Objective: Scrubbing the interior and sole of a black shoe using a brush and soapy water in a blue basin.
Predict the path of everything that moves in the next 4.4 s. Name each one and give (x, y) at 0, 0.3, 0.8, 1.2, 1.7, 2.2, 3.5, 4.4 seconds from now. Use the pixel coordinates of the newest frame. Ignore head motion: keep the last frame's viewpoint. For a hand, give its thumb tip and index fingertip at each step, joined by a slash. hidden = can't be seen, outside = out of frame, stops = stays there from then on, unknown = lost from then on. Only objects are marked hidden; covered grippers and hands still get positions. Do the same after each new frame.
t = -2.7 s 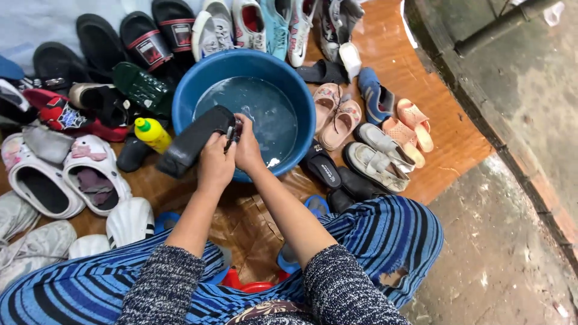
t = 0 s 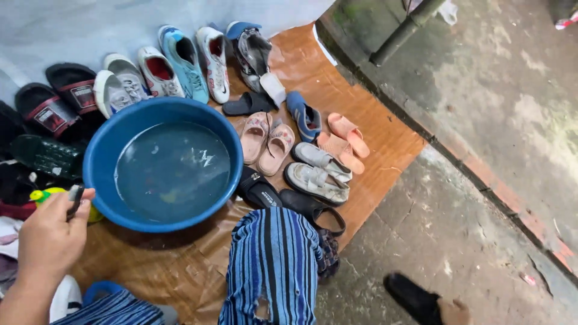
black slide sandal: (415, 300) (452, 232) (534, 284) (404, 285) (393, 169) (173, 182) (156, 197) (131, 213)
dark toothbrush: (73, 202) (123, 186) (125, 196) (109, 200) (68, 211) outside hidden (179, 189)
left hand: (85, 204)/(91, 195) (132, 185)/(139, 177) (133, 197)/(138, 187) (113, 206)/(114, 197) (71, 217)/(79, 196) (1, 245)/(22, 232) (126, 199)/(136, 202) (119, 227)/(97, 208)
right hand: (439, 298)/(452, 301) (443, 223)/(446, 215) (396, 251)/(398, 255) (423, 289)/(434, 289) (405, 215)/(403, 200) (188, 165)/(171, 120) (168, 194)/(171, 189) (197, 202)/(192, 197)

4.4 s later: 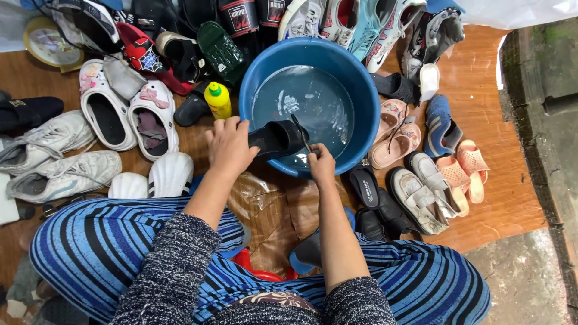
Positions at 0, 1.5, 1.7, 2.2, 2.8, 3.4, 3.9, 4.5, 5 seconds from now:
black slide sandal: (270, 142) (263, 141) (264, 142) (258, 138) (253, 135) (249, 134) stops
dark toothbrush: (303, 136) (302, 144) (305, 144) (309, 143) (303, 141) (295, 143) (313, 145) (293, 140) (285, 138)
left hand: (257, 148)/(247, 122) (242, 141)/(243, 141) (243, 143)/(245, 143) (230, 145)/(235, 139) (227, 162)/(226, 138) (230, 161)/(221, 140) (231, 158)/(214, 139) (232, 158)/(212, 141) (237, 158)/(213, 141)
right hand: (312, 157)/(309, 150) (314, 153)/(310, 145) (320, 152)/(314, 144) (327, 153)/(323, 152) (310, 152)/(307, 145) (301, 150)/(298, 143) (329, 155)/(327, 156) (303, 150)/(296, 141) (295, 153)/(290, 142)

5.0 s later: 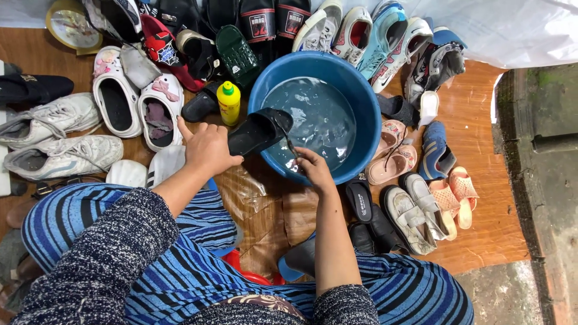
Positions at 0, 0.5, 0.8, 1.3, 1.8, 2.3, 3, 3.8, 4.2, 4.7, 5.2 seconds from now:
black slide sandal: (255, 133) (254, 130) (260, 138) (258, 136) (258, 135) (259, 149) stops
dark toothbrush: (290, 144) (308, 138) (310, 159) (301, 134) (293, 144) (310, 157) (314, 150) (308, 152) (300, 143) (307, 150) (312, 150)
left hand: (243, 158)/(222, 139) (243, 150)/(222, 134) (242, 150)/(225, 145) (244, 145)/(226, 145) (245, 146)/(225, 145) (236, 163)/(227, 141) (236, 165)/(227, 141) (235, 168)/(227, 143) (229, 167)/(222, 143) (230, 168)/(223, 143) (235, 167)/(227, 143)
right hand: (298, 160)/(294, 149) (313, 158)/(310, 148) (328, 167)/(323, 167) (311, 154)/(308, 143) (298, 157)/(296, 145) (324, 165)/(317, 156) (333, 164)/(327, 156) (322, 158)/(317, 152) (311, 148)/(304, 142) (320, 158)/(314, 151) (331, 158)/(324, 152)

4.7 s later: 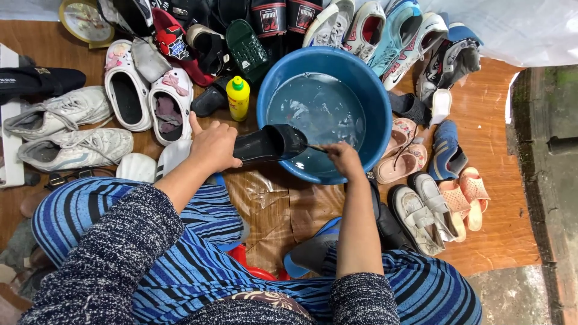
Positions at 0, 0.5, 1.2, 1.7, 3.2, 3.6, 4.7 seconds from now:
black slide sandal: (266, 144) (267, 144) (269, 144) (269, 144) (288, 154) (285, 152) (267, 137)
dark toothbrush: (315, 147) (320, 147) (326, 139) (318, 154) (328, 154) (328, 154) (320, 143)
left hand: (238, 163)/(231, 138) (243, 162)/(236, 138) (253, 161)/(246, 138) (250, 162)/(244, 138) (269, 163)/(271, 161) (257, 175)/(266, 159) (249, 136)/(233, 143)
right hand: (328, 155)/(323, 148) (339, 156)/(333, 149) (344, 153)/(340, 146) (331, 163)/(328, 157) (343, 165)/(338, 160) (341, 164)/(336, 160) (329, 156)/(329, 150)

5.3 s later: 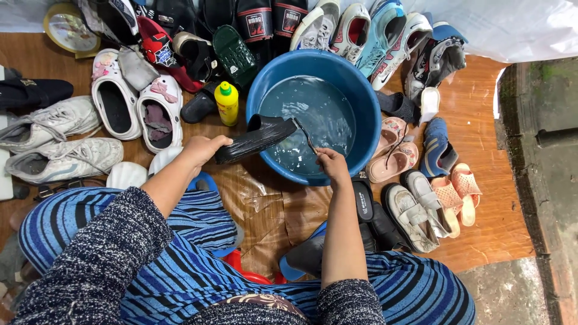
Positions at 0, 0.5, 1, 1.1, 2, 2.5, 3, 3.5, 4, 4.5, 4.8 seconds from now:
black slide sandal: (256, 138) (257, 137) (258, 137) (259, 140) (266, 135) (265, 154) (277, 116) (258, 129) (258, 131) (254, 127) (254, 126)
dark toothbrush: (308, 138) (317, 138) (302, 145) (290, 151) (290, 146) (292, 150) (336, 128) (304, 131) (305, 129) (301, 134) (297, 145)
left hand: (235, 141)/(220, 146) (237, 140)/(221, 148) (239, 143)/(224, 151) (242, 149)/(227, 157) (270, 126)/(285, 112) (273, 127)/(274, 119) (262, 115)/(256, 112) (262, 155)/(251, 134) (266, 158)/(253, 137) (255, 146)/(240, 130) (254, 143)/(239, 130)
right hand: (318, 154)/(315, 150) (329, 153)/(327, 147) (307, 155)/(304, 146) (302, 159)/(298, 151) (301, 155)/(299, 148) (306, 160)/(302, 153) (341, 149)/(339, 144) (316, 151)/(312, 146) (315, 152)/(312, 146) (310, 154)/(308, 147) (302, 154)/(299, 148)

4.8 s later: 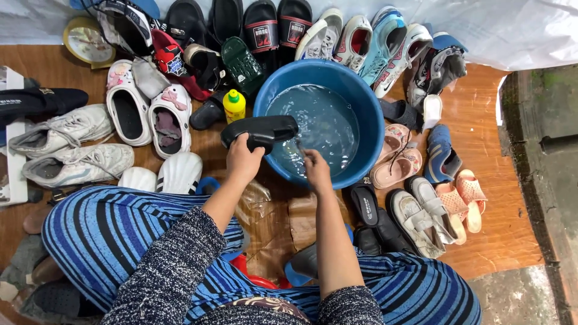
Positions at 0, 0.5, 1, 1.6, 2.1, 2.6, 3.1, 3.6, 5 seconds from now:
dark toothbrush: (302, 150) (309, 141) (311, 143) (303, 145) (305, 144) (313, 142) (319, 166) (305, 148) (294, 143)
left hand: (260, 146)/(245, 134) (258, 148)/(246, 134) (240, 128)/(235, 127) (243, 128)/(239, 129) (251, 129)/(239, 129) (269, 134)/(247, 130) (275, 132)/(248, 120) (272, 121)/(247, 117) (265, 127)/(249, 115)
right hand: (306, 159)/(303, 152) (318, 159)/(315, 155) (329, 156)/(325, 151) (316, 158)/(313, 151) (317, 158)/(314, 151) (326, 157)/(323, 151) (334, 167)/(331, 168) (314, 159)/(311, 154) (301, 151)/(300, 143)

